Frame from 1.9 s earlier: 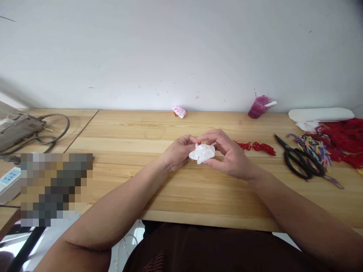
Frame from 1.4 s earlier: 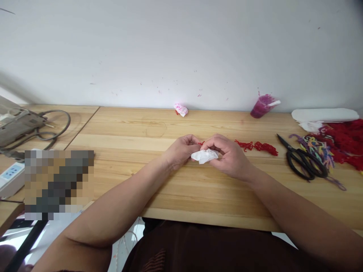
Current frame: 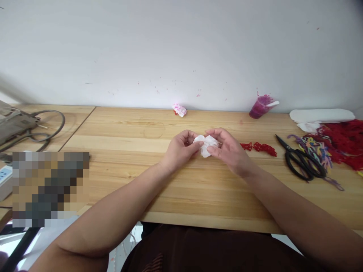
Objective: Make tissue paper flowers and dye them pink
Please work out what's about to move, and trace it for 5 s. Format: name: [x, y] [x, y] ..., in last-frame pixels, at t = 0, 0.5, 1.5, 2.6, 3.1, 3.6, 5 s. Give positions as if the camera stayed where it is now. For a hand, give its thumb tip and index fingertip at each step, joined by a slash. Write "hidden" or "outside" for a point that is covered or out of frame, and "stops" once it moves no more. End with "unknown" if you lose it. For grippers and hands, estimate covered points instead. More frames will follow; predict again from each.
white tissue paper flower: [206, 145] [208, 145] [215, 141] [210, 141] [210, 142] [209, 142] [209, 145]
left hand: [207, 142]/[198, 141] [207, 146]/[201, 141] [205, 135]/[203, 141] [209, 144]/[208, 150] [208, 146]/[208, 151] [209, 146]/[208, 152] [208, 149]/[210, 150]
right hand: [206, 148]/[206, 135] [208, 148]/[208, 140] [213, 137]/[217, 136] [209, 147]/[208, 147] stops

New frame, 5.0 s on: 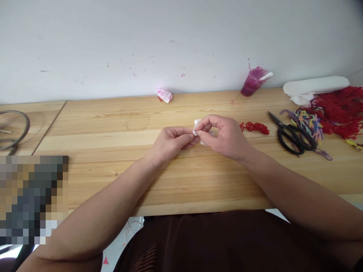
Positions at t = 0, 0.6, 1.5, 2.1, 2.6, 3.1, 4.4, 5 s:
left hand: [197, 135]/[200, 136] [197, 133]/[198, 137] [197, 133]/[197, 138] [196, 132]/[197, 137] [197, 133]/[197, 137] [195, 132]/[195, 137] [190, 126]/[183, 129] [194, 127]/[185, 128]
right hand: [199, 133]/[197, 132] [198, 133]/[195, 132] [199, 132]/[198, 134] [200, 131]/[199, 134] [199, 132]/[199, 134] [204, 129]/[204, 131] stops

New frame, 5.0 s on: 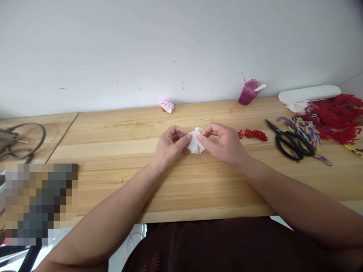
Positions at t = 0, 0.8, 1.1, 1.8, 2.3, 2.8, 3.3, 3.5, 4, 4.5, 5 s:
white tissue paper flower: [196, 141] [195, 141] [195, 142] [197, 141] [194, 140] [198, 141] [192, 140] [194, 141] [196, 143] [200, 138] [200, 135]
left hand: [195, 135]/[187, 136] [193, 136]/[186, 138] [197, 138]/[187, 141] [195, 139]/[186, 140] [196, 137]/[189, 136] [198, 138]/[189, 139] [192, 133]/[183, 138] [193, 134]/[184, 138] [197, 134]/[188, 138] [201, 138]/[194, 133] [201, 136]/[192, 142]
right hand: [200, 137]/[204, 140] [197, 140]/[203, 142] [198, 140]/[202, 142] [197, 136]/[202, 139] [198, 139]/[203, 144] [197, 136]/[205, 141] [196, 142]/[200, 142] [198, 138]/[201, 141] [200, 140]/[199, 128] [203, 130]/[204, 129] [206, 128]/[207, 122]

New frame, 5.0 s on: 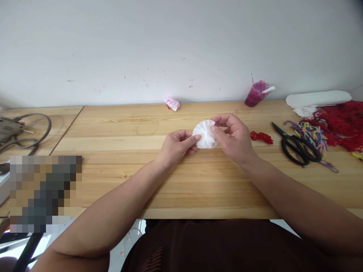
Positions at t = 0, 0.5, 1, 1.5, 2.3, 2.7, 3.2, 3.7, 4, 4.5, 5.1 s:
right hand: [212, 128]/[213, 122] [202, 138]/[202, 140] [204, 138]/[201, 139] [203, 139]/[202, 141] [204, 139]/[203, 139] stops

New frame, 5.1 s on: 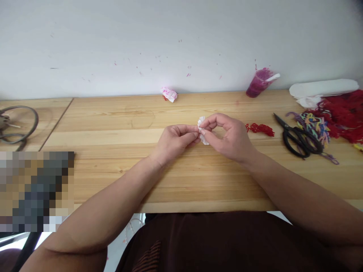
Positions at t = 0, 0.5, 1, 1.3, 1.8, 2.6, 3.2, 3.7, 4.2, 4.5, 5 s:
right hand: [203, 131]/[202, 129] [205, 131]/[199, 120] [206, 130]/[205, 131] [205, 131]/[204, 132] [204, 130]/[203, 133] [204, 131]/[203, 131] [205, 131]/[202, 131] [203, 132]/[203, 132] [206, 132]/[207, 134] stops

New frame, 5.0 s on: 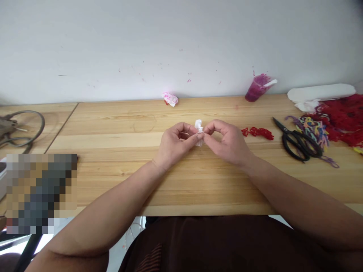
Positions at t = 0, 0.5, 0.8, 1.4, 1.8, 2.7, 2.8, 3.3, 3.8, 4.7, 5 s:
left hand: [205, 136]/[197, 134] [201, 134]/[192, 136] [200, 128]/[189, 132] [200, 134]/[192, 134] [202, 133]/[193, 132] [200, 129]/[187, 133] [196, 128]/[184, 133] [201, 131]/[190, 131] [200, 132]/[189, 135] [196, 126]/[187, 132] [195, 125]/[186, 131]

